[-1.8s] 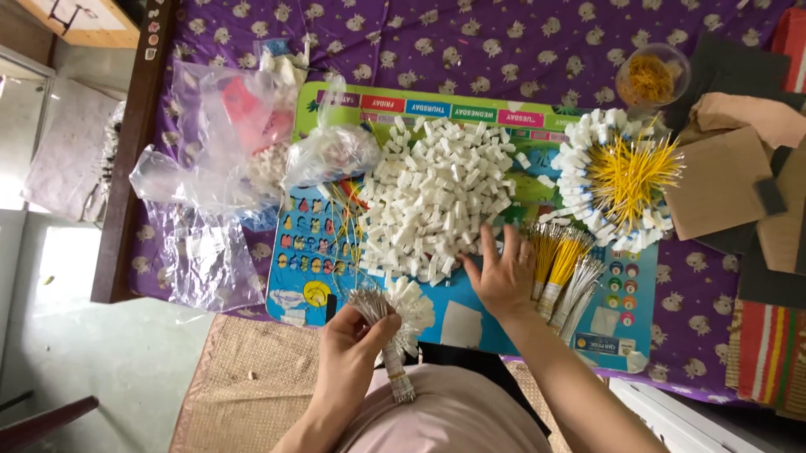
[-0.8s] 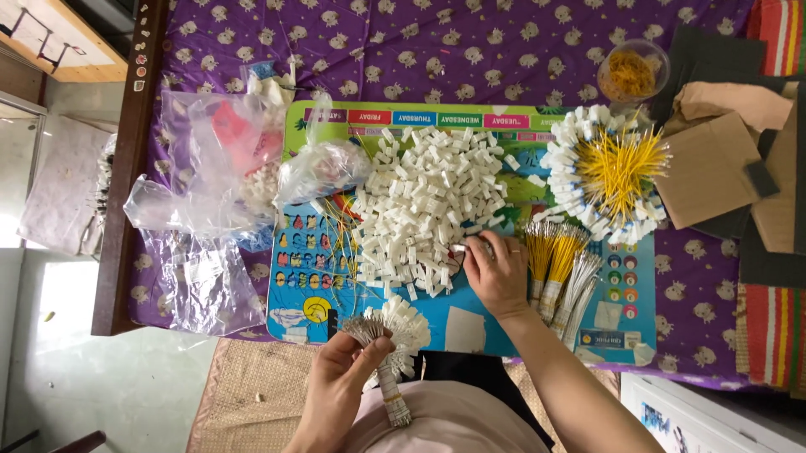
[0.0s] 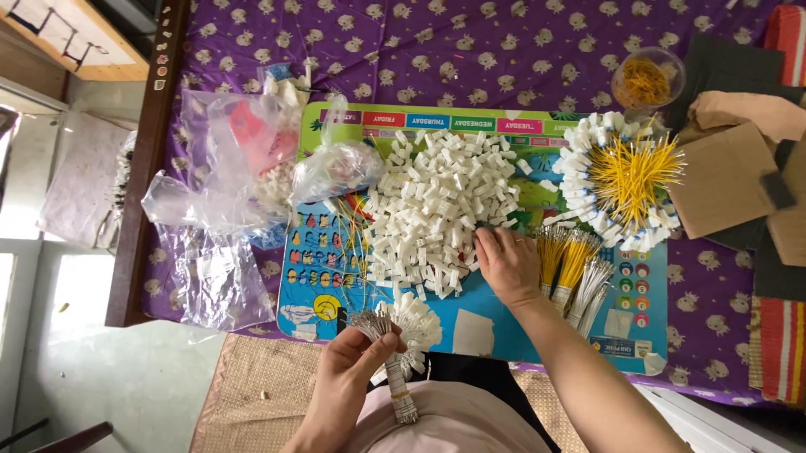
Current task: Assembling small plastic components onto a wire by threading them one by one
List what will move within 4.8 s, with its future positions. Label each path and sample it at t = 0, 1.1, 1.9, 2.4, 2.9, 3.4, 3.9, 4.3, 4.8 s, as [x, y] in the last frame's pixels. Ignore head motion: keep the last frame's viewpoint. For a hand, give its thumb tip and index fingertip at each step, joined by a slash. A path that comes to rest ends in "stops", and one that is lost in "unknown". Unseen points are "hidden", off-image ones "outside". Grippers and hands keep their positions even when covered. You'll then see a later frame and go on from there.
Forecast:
grey wire bundle with white connectors: [390, 351] [412, 342] [419, 344] [418, 341] [408, 340] [415, 336] [419, 335] [420, 339] [421, 342]
yellow wire bundle with white wrap: [549, 255] hidden [533, 240] [522, 246] stops
handful of white plastic connectors: hidden [525, 239] [507, 275] [475, 323] [480, 318] [493, 326] [507, 335] [502, 346] [491, 356]
left hand: [391, 338]/[401, 340] [420, 332]/[419, 332] [443, 331]/[430, 336] [437, 321]/[432, 332] [407, 320]/[410, 334] [433, 322]/[429, 331] [439, 333]/[423, 351] [442, 338]/[428, 357] [444, 337]/[432, 362]
right hand: [476, 239]/[480, 232] [523, 220]/[510, 208] [493, 262]/[474, 260] [453, 300]/[444, 289] [457, 294]/[444, 284] [453, 301]/[447, 309] [475, 298]/[458, 306] [467, 312]/[453, 319] [460, 320]/[444, 326]

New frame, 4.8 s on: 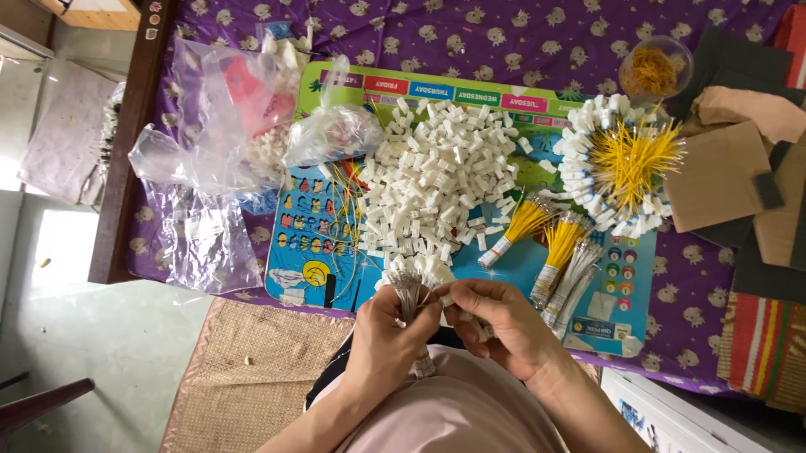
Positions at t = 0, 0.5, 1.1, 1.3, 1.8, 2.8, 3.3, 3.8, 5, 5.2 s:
handful of white plastic connectors: [481, 327] [514, 309] [498, 316] [486, 317] [517, 288] [504, 315] [495, 323] [515, 301] hidden hidden
left hand: [437, 307]/[423, 329] [443, 302]/[443, 307] [440, 309]/[428, 322] [440, 309]/[428, 321] [438, 294]/[451, 292] [439, 309]/[430, 324] [438, 310]/[434, 322] [440, 298]/[448, 307] [440, 303]/[418, 322] [439, 303]/[430, 319]
right hand: [453, 291]/[437, 296] [493, 275]/[477, 268] [464, 286]/[464, 290] [455, 285]/[450, 292] [528, 261]/[498, 250] [478, 283]/[464, 285] [464, 296]/[450, 296] [500, 275]/[482, 269] [471, 290]/[459, 287] [464, 297]/[453, 292]

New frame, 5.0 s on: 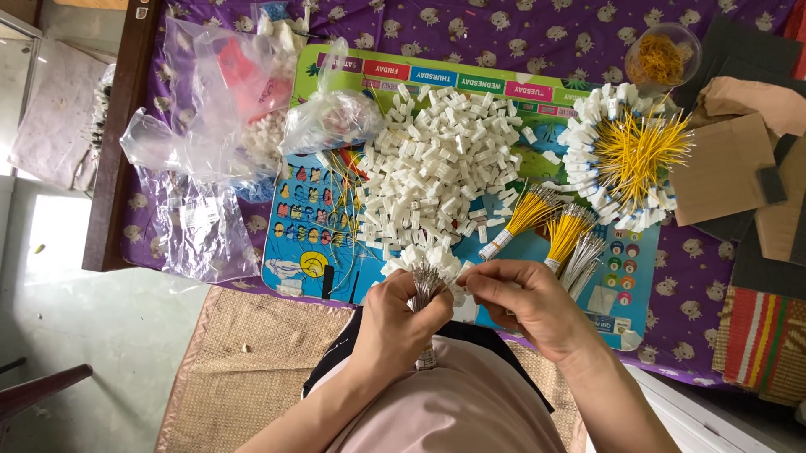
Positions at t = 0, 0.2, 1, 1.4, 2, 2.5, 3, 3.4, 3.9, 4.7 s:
handful of white plastic connectors: hidden hidden [529, 285] [518, 319] hidden hidden [514, 319] hidden hidden [508, 302]
left hand: [441, 298]/[418, 317] [440, 298]/[430, 314] [447, 296]/[444, 297] [450, 299]/[429, 316] [446, 307]/[443, 315] [436, 295]/[448, 290] [441, 302]/[434, 307] [444, 302]/[436, 317] [441, 302]/[434, 319] [439, 299]/[449, 292]
right hand: [472, 285]/[461, 281] [465, 292]/[454, 286] [517, 269]/[502, 254] [484, 285]/[472, 283] [470, 288]/[456, 289] [490, 276]/[473, 270] [486, 284]/[464, 279] [480, 290]/[458, 288] [457, 305]/[438, 295] [511, 290]/[501, 256]

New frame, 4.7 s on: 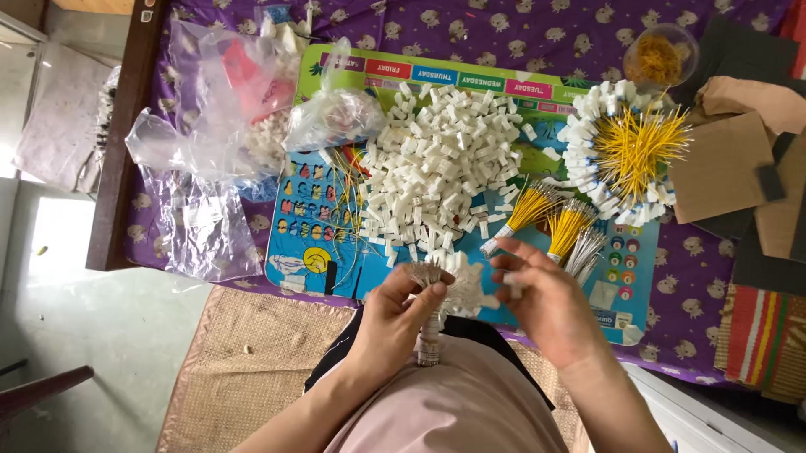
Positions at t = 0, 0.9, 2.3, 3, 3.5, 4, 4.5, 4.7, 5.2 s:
grey wire bundle with white connectors: [429, 302] [428, 298] [426, 303] [427, 304] [425, 300] [424, 297] [413, 296] [403, 292] [391, 287]
handful of white plastic connectors: [509, 291] [478, 286] hidden hidden hidden hidden hidden hidden hidden
left hand: [441, 286]/[450, 280] [451, 297]/[439, 308] [447, 299]/[444, 304] [454, 301]/[446, 314] [454, 295]/[449, 306] [453, 288]/[436, 306] [421, 278]/[425, 284] [409, 279]/[412, 289] [398, 276]/[399, 279]
right hand: [511, 279]/[501, 246] [486, 275]/[470, 271] [485, 285]/[471, 260] [483, 273]/[479, 264] [467, 276]/[462, 265] [456, 277]/[453, 266] [502, 116]/[520, 94] [467, 114]/[487, 88] [485, 122]/[485, 130]

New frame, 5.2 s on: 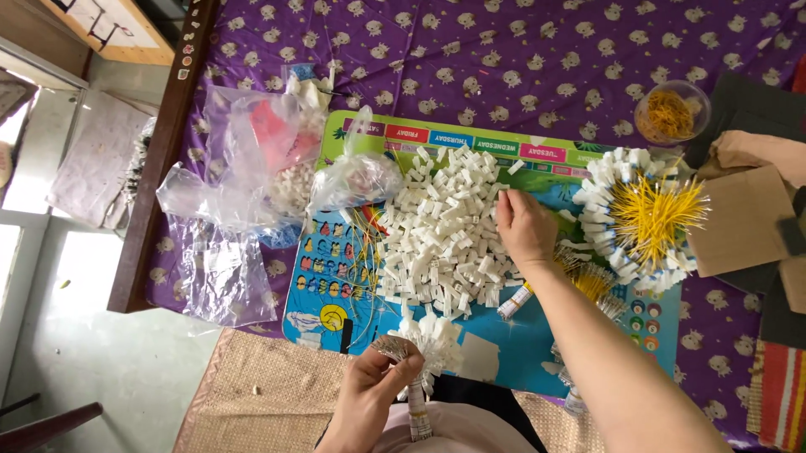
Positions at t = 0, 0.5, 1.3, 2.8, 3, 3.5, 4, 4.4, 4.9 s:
grey wire bundle with white connectors: [411, 370] [422, 372] [437, 373] [449, 384] [453, 383] [455, 384] [453, 381] stops
handful of white plastic connectors: hidden [537, 234] [521, 378] [550, 369] [549, 391] [536, 400] hidden hidden hidden
left hand: [418, 359]/[419, 361] [429, 366]/[439, 354] [459, 366]/[459, 377] [457, 371]/[469, 362] [470, 378]/[467, 376] [481, 384]/[453, 399] [474, 381]/[440, 398] [472, 374]/[471, 380] [473, 378]/[461, 385]
right hand: [503, 195]/[503, 202] [546, 218]/[534, 201] [501, 353]/[482, 348] [547, 351]/[530, 330] [523, 364]/[513, 341] [506, 356]/[499, 354] [481, 362]/[475, 365] [508, 339]/[492, 339] [501, 368]/[485, 354]

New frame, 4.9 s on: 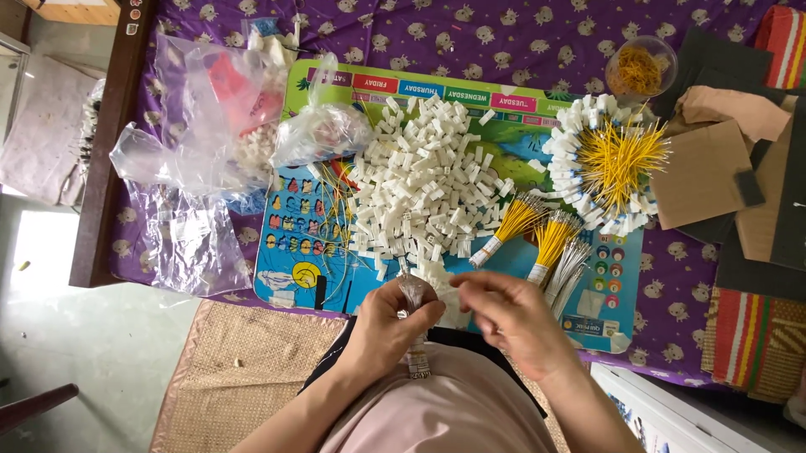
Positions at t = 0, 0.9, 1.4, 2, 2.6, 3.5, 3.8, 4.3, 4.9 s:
handful of white plastic connectors: hidden [485, 316] [501, 332] [501, 334] [501, 336] [475, 338] [502, 307] hidden hidden
left hand: [440, 307]/[428, 314] [437, 302]/[428, 316] [435, 311]/[425, 318] [436, 312]/[419, 324] [434, 311]/[411, 328] [432, 309]/[405, 325] [431, 299]/[434, 306] stops
right hand: [466, 296]/[452, 286] [480, 307]/[459, 288] [468, 291]/[476, 294] [455, 282]/[467, 295] [472, 286]/[470, 301] [454, 293]/[439, 301] [500, 280]/[483, 259] [453, 299]/[443, 292] [458, 293]/[450, 289]

